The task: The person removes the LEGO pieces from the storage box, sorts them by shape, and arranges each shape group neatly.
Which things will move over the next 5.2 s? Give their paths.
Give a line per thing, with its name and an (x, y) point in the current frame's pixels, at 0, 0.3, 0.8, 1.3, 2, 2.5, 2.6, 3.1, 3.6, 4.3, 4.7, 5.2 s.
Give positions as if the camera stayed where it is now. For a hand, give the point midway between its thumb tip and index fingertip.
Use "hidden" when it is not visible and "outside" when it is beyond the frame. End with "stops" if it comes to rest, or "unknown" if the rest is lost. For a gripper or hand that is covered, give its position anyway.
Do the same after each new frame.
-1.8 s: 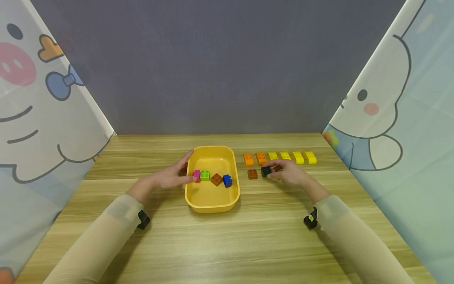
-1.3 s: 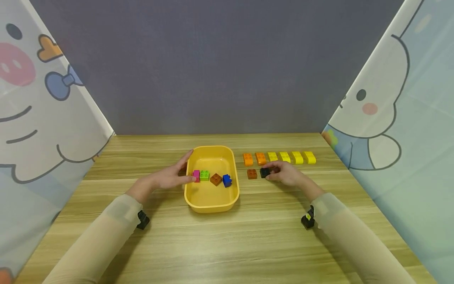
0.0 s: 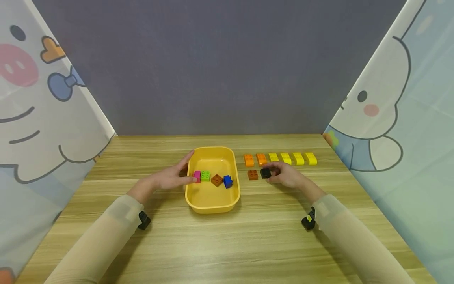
lime green square LEGO brick: (206, 176) (206, 176) (206, 176) (206, 176) (206, 176) (205, 176) (205, 178) (206, 182) (205, 175) (224, 162) (257, 165) (277, 168)
right hand: (266, 175) (270, 173) (258, 169) (223, 166) (203, 169) (203, 176) (203, 179) (203, 184) (202, 177) (221, 165) (256, 168) (278, 171)

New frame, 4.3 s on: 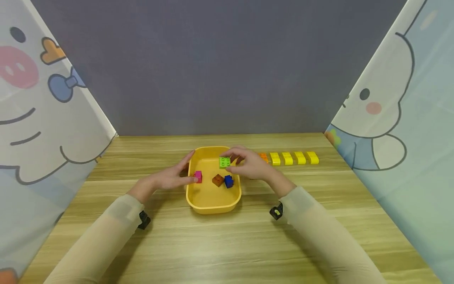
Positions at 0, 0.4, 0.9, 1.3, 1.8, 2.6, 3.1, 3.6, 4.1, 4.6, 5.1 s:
lime green square LEGO brick: (225, 163) (259, 165) (278, 168) (281, 173) stops
right hand: (222, 165) (257, 168) (279, 170) (283, 175) (281, 174) (281, 174) (284, 172) (277, 167) (243, 167) (215, 169) (213, 181)

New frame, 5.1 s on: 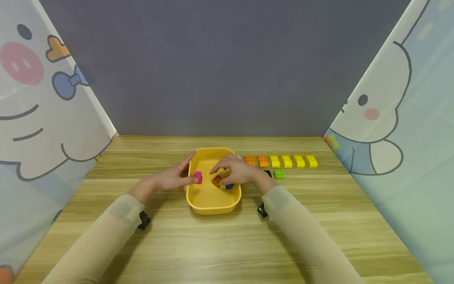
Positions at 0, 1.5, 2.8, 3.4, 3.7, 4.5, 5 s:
brown square LEGO brick: (217, 181) (215, 174) (275, 168) (295, 171) (293, 174) stops
right hand: (213, 181) (212, 176) (275, 170) (297, 173) stops

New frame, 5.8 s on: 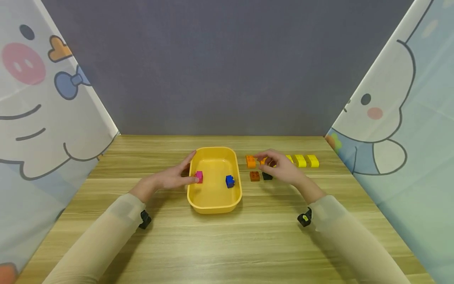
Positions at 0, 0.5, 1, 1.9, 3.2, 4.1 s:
pink square LEGO brick: (199, 177) (199, 177) (199, 177) (206, 177) (263, 166) (307, 174)
right hand: (257, 164) (209, 165) (196, 171) (201, 182) (263, 169) (310, 176)

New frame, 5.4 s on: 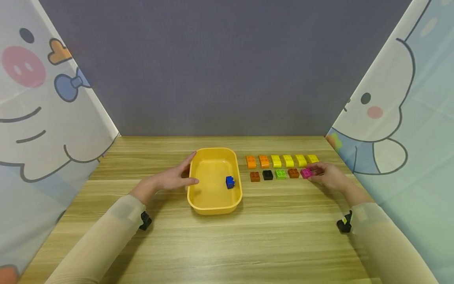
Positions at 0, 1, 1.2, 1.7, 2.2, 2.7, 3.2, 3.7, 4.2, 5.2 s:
blue square LEGO brick: (230, 182) (230, 182) (230, 182) (230, 182) (230, 182) (229, 181) (225, 173) (236, 166) (259, 168) (315, 165)
right hand: (311, 175) (302, 168) (285, 167) (241, 170) (225, 181) (224, 185) (224, 173) (236, 163) (256, 170) (316, 166)

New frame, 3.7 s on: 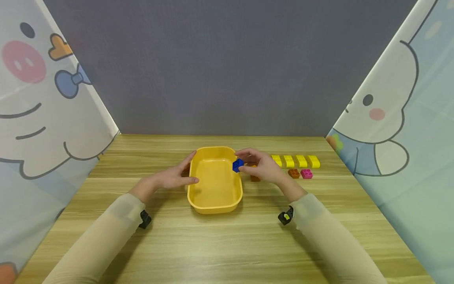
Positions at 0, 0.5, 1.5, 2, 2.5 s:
blue square LEGO brick: (238, 166) (260, 168) (315, 166) (323, 171) (321, 174)
right hand: (237, 163) (257, 170) (317, 167) (326, 173) (325, 175)

